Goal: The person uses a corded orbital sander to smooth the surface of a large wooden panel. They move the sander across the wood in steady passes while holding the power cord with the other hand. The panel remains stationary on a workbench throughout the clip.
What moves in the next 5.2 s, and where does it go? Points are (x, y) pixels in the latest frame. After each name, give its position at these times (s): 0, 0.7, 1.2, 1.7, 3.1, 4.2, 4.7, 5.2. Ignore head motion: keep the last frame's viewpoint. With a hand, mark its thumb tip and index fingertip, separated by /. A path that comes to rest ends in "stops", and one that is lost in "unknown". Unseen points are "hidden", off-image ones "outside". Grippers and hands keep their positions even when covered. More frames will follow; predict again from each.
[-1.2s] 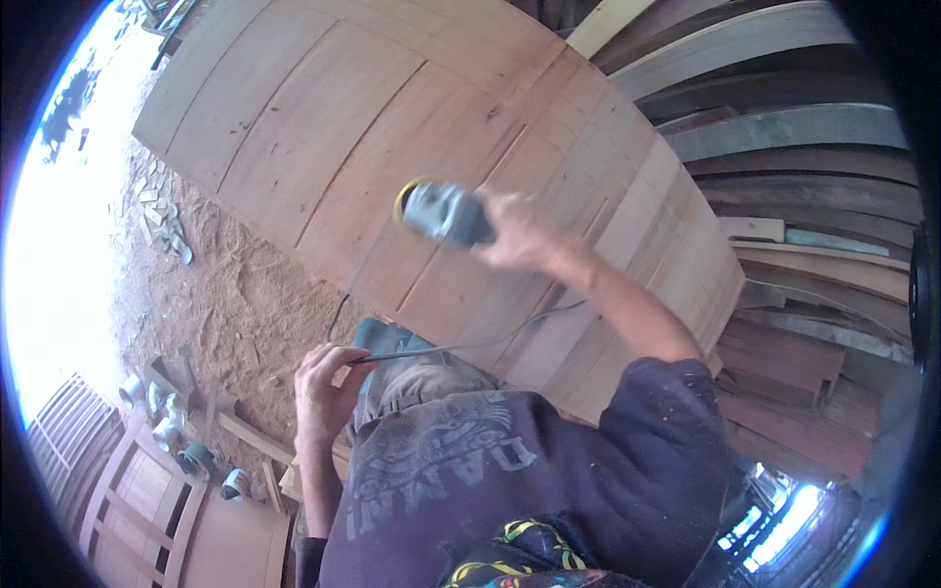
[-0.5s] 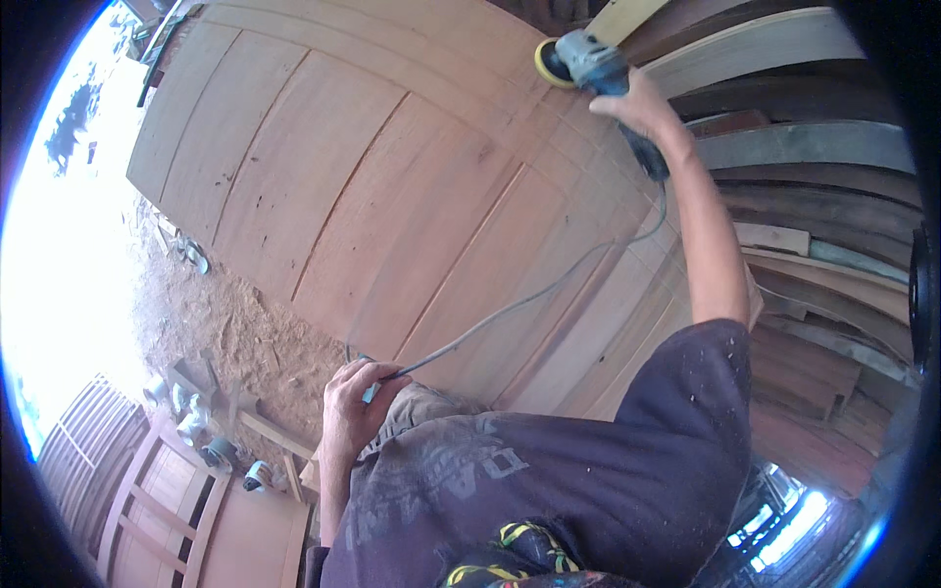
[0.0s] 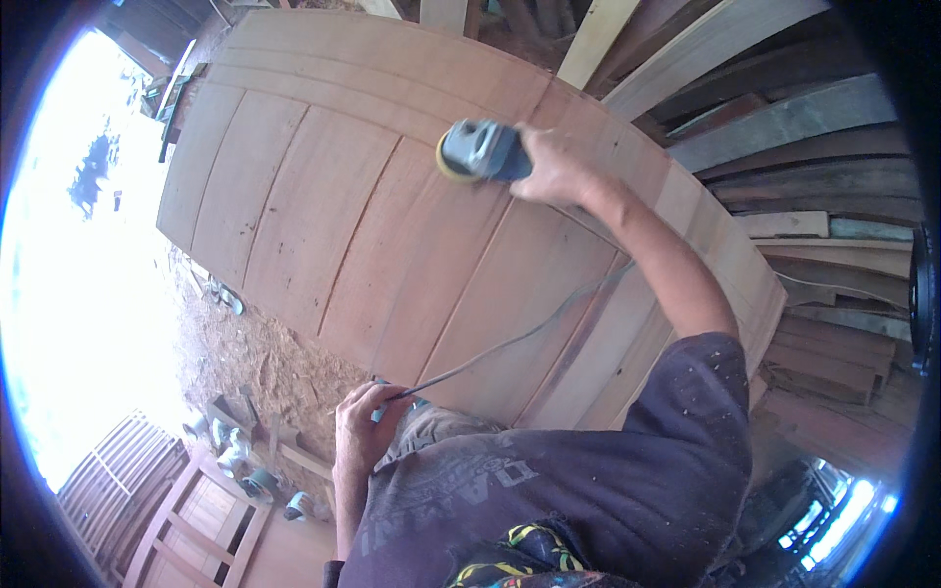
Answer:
blue-gray sander with yellow pad: (500, 154) (471, 169) (526, 75) (521, 54) (459, 178) (529, 183) (509, 270) (419, 237)
gray power cord: (518, 338) (503, 351) (506, 310) (499, 291) (468, 377) (486, 405) (490, 414) (435, 401)
left hand: (409, 399)/(402, 392) (409, 396)/(402, 390) (404, 399)/(397, 393) (400, 381)/(394, 375) (386, 428)/(377, 422) (405, 445)/(398, 439) (398, 438)/(391, 431) (354, 428)/(345, 422)
right hand: (519, 180)/(520, 146) (496, 184)/(497, 149) (525, 113)/(537, 96) (518, 82)/(531, 64) (465, 210)/(469, 174) (525, 229)/(538, 216) (518, 296)/(524, 262) (425, 277)/(433, 237)

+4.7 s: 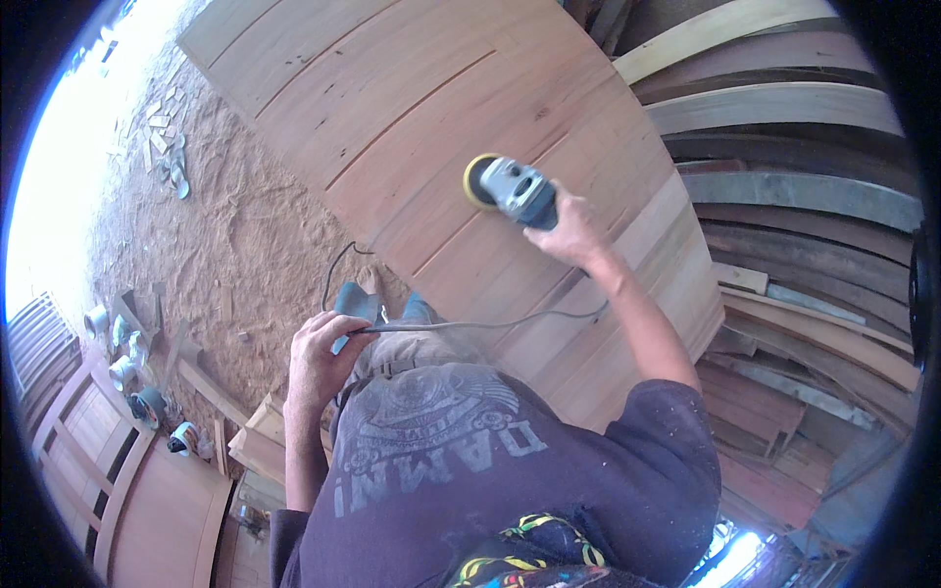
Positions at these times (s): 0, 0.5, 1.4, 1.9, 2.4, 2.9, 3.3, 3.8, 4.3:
blue-gray sander with yellow pad: (529, 198) (467, 136) (518, 88) (560, 43) (435, 107) (587, 30) (451, 72) (568, 17) (510, 17)
gray power cord: (485, 325) (434, 295) (443, 228) (447, 185) (406, 233) (480, 162) (427, 206) (469, 158) (458, 164)
left hand: (371, 336)/(365, 326) (323, 312)/(314, 303) (304, 264)/(298, 253) (319, 235)/(315, 226) (285, 250)/(281, 240) (332, 202)/(330, 191) (315, 197)/(314, 187) (323, 189)/(323, 180) (324, 183)/(324, 176)
right hand: (530, 224)/(544, 197) (460, 172)/(475, 143) (508, 111)/(524, 87) (540, 66)/(551, 65) (443, 129)/(456, 103) (570, 49)/(581, 43) (478, 85)/(490, 70) (556, 34)/(570, 32) (517, 36)/(524, 29)

